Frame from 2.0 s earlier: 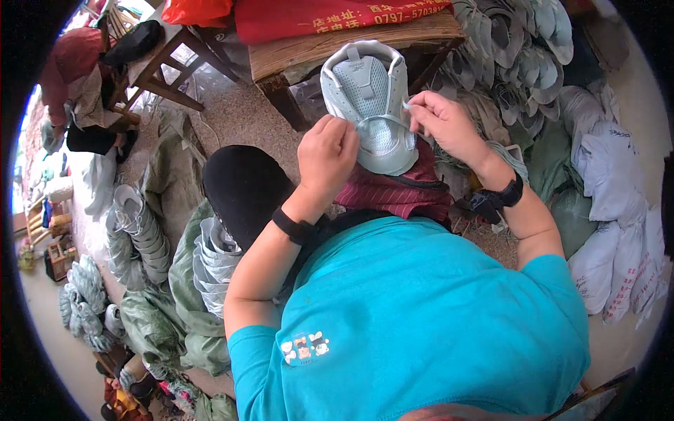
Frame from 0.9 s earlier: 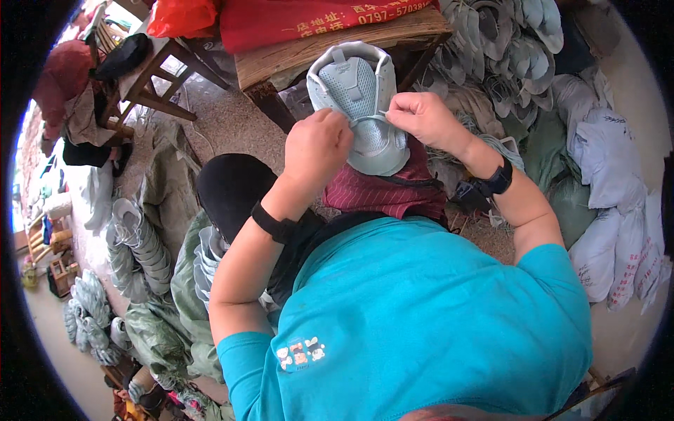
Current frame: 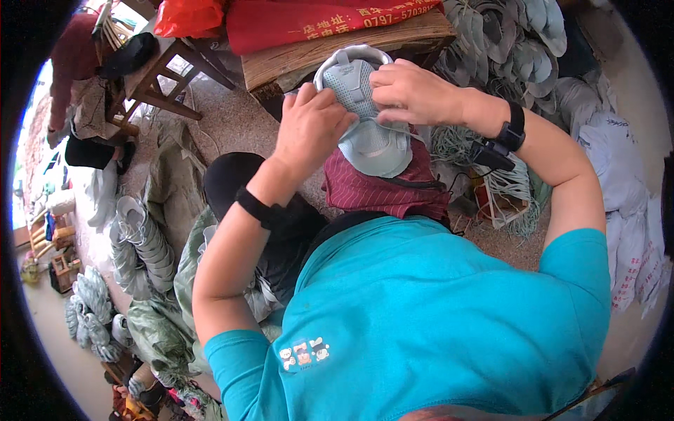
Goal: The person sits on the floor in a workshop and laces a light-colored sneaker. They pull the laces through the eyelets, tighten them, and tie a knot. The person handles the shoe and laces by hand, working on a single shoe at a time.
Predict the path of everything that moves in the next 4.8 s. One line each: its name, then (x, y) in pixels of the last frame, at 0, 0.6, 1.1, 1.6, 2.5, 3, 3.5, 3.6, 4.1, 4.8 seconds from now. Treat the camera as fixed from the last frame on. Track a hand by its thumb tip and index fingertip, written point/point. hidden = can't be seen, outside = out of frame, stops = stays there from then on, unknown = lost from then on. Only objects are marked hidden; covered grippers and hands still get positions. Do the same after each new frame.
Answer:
pale gray-green shoelace: (374, 123) (355, 111) (361, 116) (350, 120) (361, 42) (446, 18) (364, 98) (367, 93) (364, 105) (359, 106)
left hand: (350, 127)/(340, 124) (342, 55)/(354, 61) (339, 76)/(348, 73) (263, 15)/(289, 0) (344, 108)/(340, 98) (435, 61)/(443, 49) (125, 165)/(128, 168) (137, 148)/(143, 144) (327, 71)/(336, 69) (304, 95)/(315, 97)
right hand: (385, 116)/(385, 104) (369, 90)/(383, 92) (372, 82)/(375, 91) (352, 11)/(299, 19) unknown

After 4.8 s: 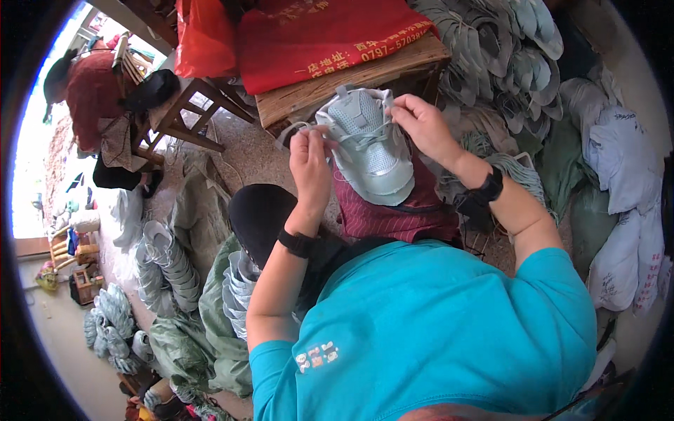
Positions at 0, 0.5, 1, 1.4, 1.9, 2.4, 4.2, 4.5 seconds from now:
pale gray-green shoelace: (365, 137) (369, 139) (365, 141) (365, 141) (366, 138) (368, 139) hidden (364, 114)
left hand: (314, 130)/(325, 131) (332, 150)/(340, 152) (339, 150)/(346, 157) (348, 144)/(339, 153) (340, 150)/(342, 134) (358, 129)/(353, 134) (372, 123)/(374, 110) (221, 96)/(233, 94)
right hand: (393, 109)/(389, 110) (395, 129)/(396, 140) (394, 133)/(403, 136) (391, 132)/(402, 135) (387, 122)/(382, 113) (379, 127)/(390, 122) unknown

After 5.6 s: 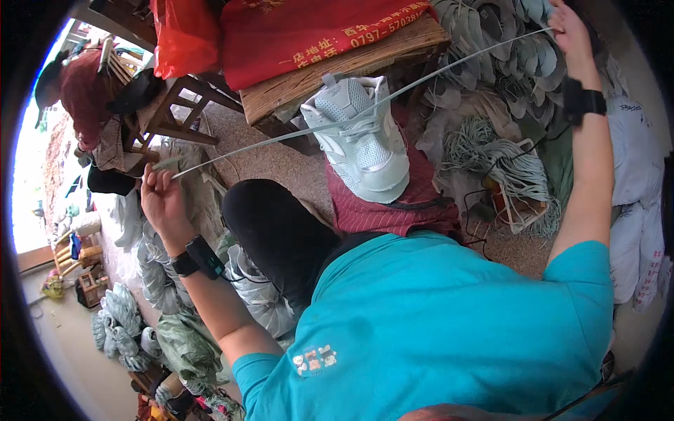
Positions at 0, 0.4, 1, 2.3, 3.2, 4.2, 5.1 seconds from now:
light gray sneaker upper: (359, 138) (359, 138) (361, 138) (361, 140) (351, 145) (361, 162) (364, 141)
pale gray-green shoelace: (354, 120) (353, 125) (357, 124) (354, 126) (338, 137) (330, 156) (359, 125)
left hand: (144, 171)/(147, 165) (261, 128)/(272, 122) (321, 140)/(327, 143) (324, 132)/(319, 122) (295, 146)/(302, 130) (320, 144)/(316, 135) (334, 121)/(330, 116)
right hand: (552, 4)/(553, 12) (402, 82)/(394, 88) (385, 112)/(388, 110) (367, 100)/(362, 96) (353, 105)/(340, 92) (289, 158)/(281, 147) (361, 95)/(359, 91)

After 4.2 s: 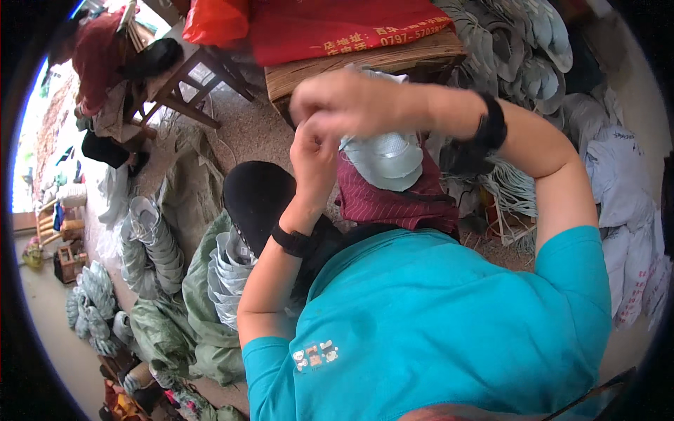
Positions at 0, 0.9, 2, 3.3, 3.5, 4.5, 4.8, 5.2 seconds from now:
light gray sneaker upper: (380, 147) (378, 132) (378, 136) (372, 132) stops
pale gray-green shoelace: (348, 140) (377, 117) (377, 120) (369, 109) (365, 108) (370, 113) (370, 113) (369, 108)
left hand: (335, 131)/(332, 122) (353, 110)/(349, 104) (360, 114)/(355, 109) (225, 93)/(239, 87) (245, 99)/(259, 97) (345, 120)/(335, 120) (333, 113)/(335, 124) (204, 103)/(212, 106)
right hand: (314, 131)/(306, 120) (383, 87)/(382, 84) (373, 107)/(382, 104) (407, 109)/(394, 101) (400, 106)/(390, 101) (395, 111)/(389, 99) (412, 96)/(406, 95) (516, 35)/(510, 37)

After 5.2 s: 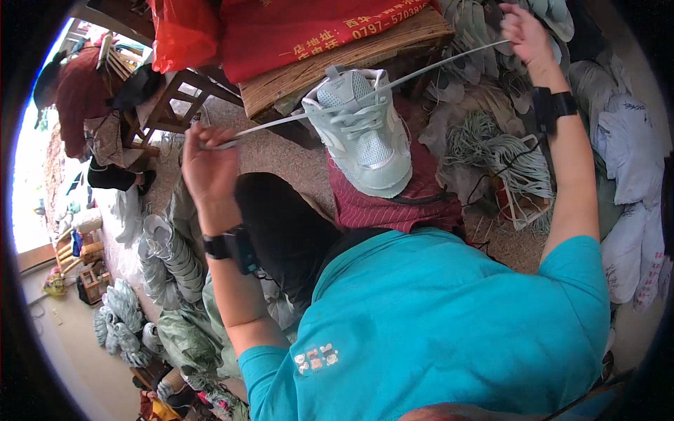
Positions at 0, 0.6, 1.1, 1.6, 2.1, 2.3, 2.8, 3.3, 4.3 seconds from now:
left hand: (188, 125)/(196, 127) (286, 119)/(293, 108) (328, 117)/(322, 117) (309, 120)/(325, 135) (310, 123)/(321, 129) (322, 126)/(331, 134) (308, 104)/(312, 121) (309, 123)/(321, 132) (320, 115)/(320, 96)
right hand: (516, 6)/(510, 9) (395, 85)/(395, 101) (394, 97)/(403, 102) (393, 91)/(381, 81) (368, 77)/(376, 86) (358, 72)/(360, 81) (370, 99)/(369, 93) (359, 68)/(343, 75) (352, 30)/(332, 30)

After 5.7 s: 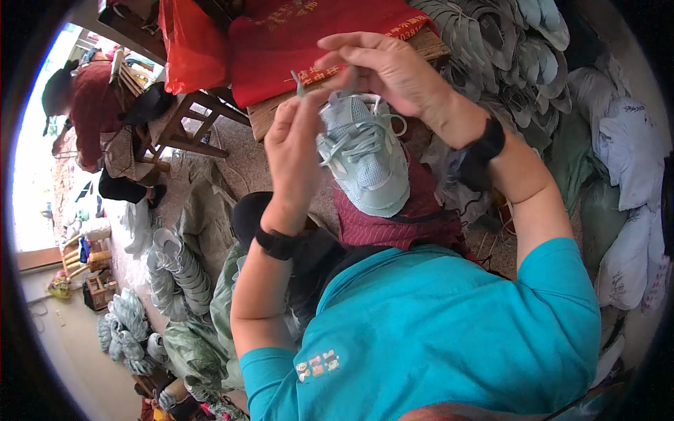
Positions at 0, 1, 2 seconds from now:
left hand: (308, 97)/(324, 93) (313, 147)/(318, 158) (327, 132)/(322, 130)
right hand: (342, 52)/(323, 48) (383, 114)/(376, 104) (378, 110)/(384, 112)

